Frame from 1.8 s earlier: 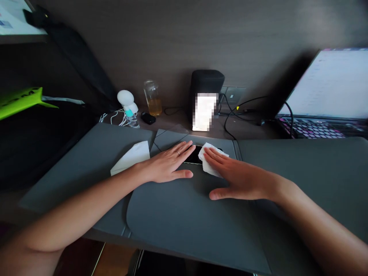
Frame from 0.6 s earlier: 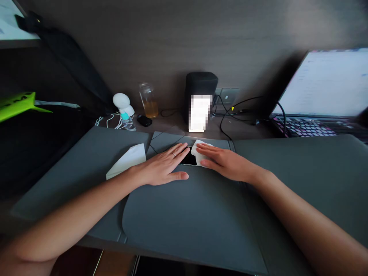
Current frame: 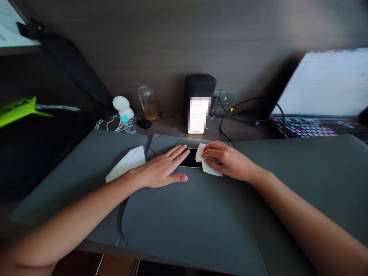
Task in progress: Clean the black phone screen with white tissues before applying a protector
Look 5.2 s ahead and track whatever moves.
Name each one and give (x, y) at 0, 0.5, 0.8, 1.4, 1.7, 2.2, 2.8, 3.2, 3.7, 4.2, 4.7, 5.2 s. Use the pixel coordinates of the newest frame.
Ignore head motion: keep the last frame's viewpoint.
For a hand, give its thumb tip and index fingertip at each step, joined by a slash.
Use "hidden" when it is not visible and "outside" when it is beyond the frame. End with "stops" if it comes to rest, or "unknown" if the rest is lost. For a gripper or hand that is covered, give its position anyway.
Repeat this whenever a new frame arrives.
white wiping tissue: (207, 159) (212, 159) (211, 158) (213, 163) (214, 162) (214, 164) (198, 165) (191, 168) (189, 168) (187, 167) (189, 164) (197, 162)
left hand: (187, 179)/(191, 150) (186, 177)/(189, 146) (186, 178)/(187, 144) (187, 179)/(191, 146) (186, 178)/(190, 146) (187, 179)/(192, 148) (185, 171)/(190, 151) (186, 173)/(191, 151) (188, 171)/(194, 151) (185, 164)/(185, 166) (189, 173)/(189, 170) (175, 158)/(178, 160)
right hand: (206, 159)/(201, 160) (210, 158)/(209, 161) (210, 158)/(209, 161) (211, 160)/(209, 162) (211, 160)/(209, 162) (212, 162)/(210, 162) (200, 166)/(195, 167) (195, 172)/(187, 166) (192, 178)/(183, 162) (194, 174)/(186, 169) (194, 171)/(191, 167) (199, 166)/(200, 168)

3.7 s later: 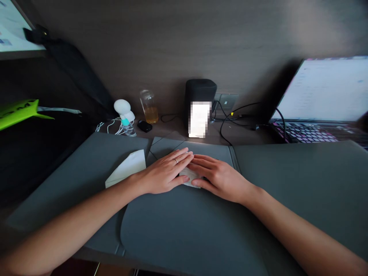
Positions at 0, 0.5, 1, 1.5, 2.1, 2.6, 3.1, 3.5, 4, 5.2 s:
white wiping tissue: (190, 174) (188, 173) (191, 170) (199, 167) (205, 163) (206, 163) (194, 163) (195, 160) (193, 163) (189, 165)
left hand: (189, 177)/(196, 156) (186, 170)/(186, 171) (190, 179)/(190, 176) (177, 163)/(179, 166) (185, 177)/(168, 172) (183, 177)/(169, 172) (183, 178)/(169, 172) (185, 176)/(171, 172) (182, 172)/(171, 173) (180, 174)/(171, 173)
right hand: (193, 184)/(184, 167) (195, 180)/(187, 174) (195, 177)/(193, 173) (200, 172)/(201, 174) (206, 162)/(202, 164) (206, 165)/(203, 167) (197, 178)/(190, 171) (190, 189)/(184, 173) (190, 192)/(184, 175) (190, 186)/(180, 176)

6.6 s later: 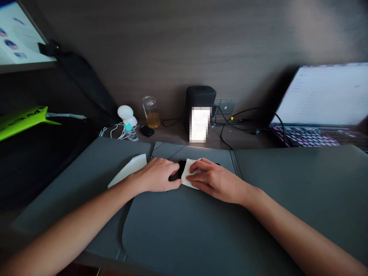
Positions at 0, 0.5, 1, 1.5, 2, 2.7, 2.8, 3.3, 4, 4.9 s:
white wiping tissue: (190, 172) (190, 171) (190, 172) (190, 174) (189, 173) (188, 166) (188, 166) (203, 165) (207, 175) (232, 170)
left hand: (180, 179)/(170, 177) (180, 179)/(170, 177) (179, 177)/(170, 176) (179, 179)/(171, 177) (180, 178)/(171, 177) (179, 175)/(171, 177) (179, 175)/(172, 177) (182, 179)/(171, 176) (175, 152)/(167, 146) (182, 170)/(189, 143)
right hand: (195, 183)/(186, 182) (196, 182)/(186, 181) (196, 182)/(185, 181) (195, 182)/(185, 181) (193, 181)/(184, 180) (189, 186)/(181, 173) (188, 188)/(180, 172) (208, 174)/(200, 174) (211, 183)/(204, 185) (220, 151)/(216, 159)

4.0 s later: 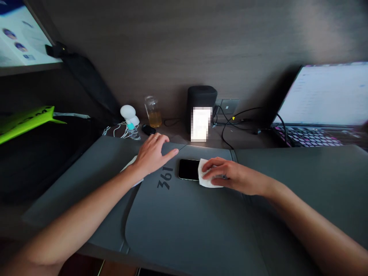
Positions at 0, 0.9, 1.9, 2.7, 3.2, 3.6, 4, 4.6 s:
white wiping tissue: (207, 173) (232, 169) (241, 182) (241, 181) (241, 183) (242, 185) (243, 185) (209, 160)
clear screen protector: hidden (192, 158) (198, 169) stops
left hand: (176, 151)/(168, 144) (182, 167)/(190, 141) (183, 176)/(191, 161) (183, 177)/(190, 161) (184, 176)/(188, 167) (184, 176)/(189, 164) (184, 176)/(188, 159) (183, 176)/(186, 166)
right hand: (211, 181)/(204, 183) (220, 150)/(216, 157) (220, 178)/(210, 164) (220, 181)/(210, 162) (220, 182)/(208, 167) (220, 181)/(207, 167) (219, 181)/(207, 167) (215, 166)/(210, 167)

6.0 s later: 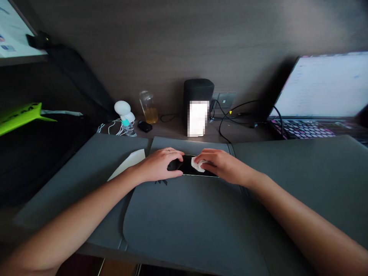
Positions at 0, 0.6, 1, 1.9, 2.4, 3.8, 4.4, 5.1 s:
white wiping tissue: (198, 164) (203, 164) (202, 163) (203, 166) (202, 166) (203, 164) (203, 166) (208, 165)
right hand: (202, 165)/(196, 166) (203, 164)/(201, 170) (204, 167)/(199, 167) (206, 175)/(199, 170) (204, 172)/(199, 171) (206, 169)/(204, 171) stops

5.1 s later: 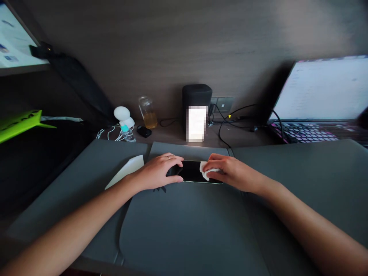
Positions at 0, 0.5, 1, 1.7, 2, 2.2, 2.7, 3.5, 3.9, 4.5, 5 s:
white wiping tissue: (206, 170) (196, 170) (195, 173) (198, 169) (198, 169) (200, 171) (200, 169) (195, 172) (193, 173) (198, 167) (193, 170)
right hand: (205, 174)/(203, 177) (199, 173)/(196, 176) (199, 175)/(196, 178) (203, 172)/(198, 174) (203, 173)/(198, 175) (204, 173)/(199, 176) (204, 172)/(199, 174) (202, 176)/(197, 180) (199, 180)/(192, 177) (200, 171)/(197, 176) (198, 172)/(196, 176)

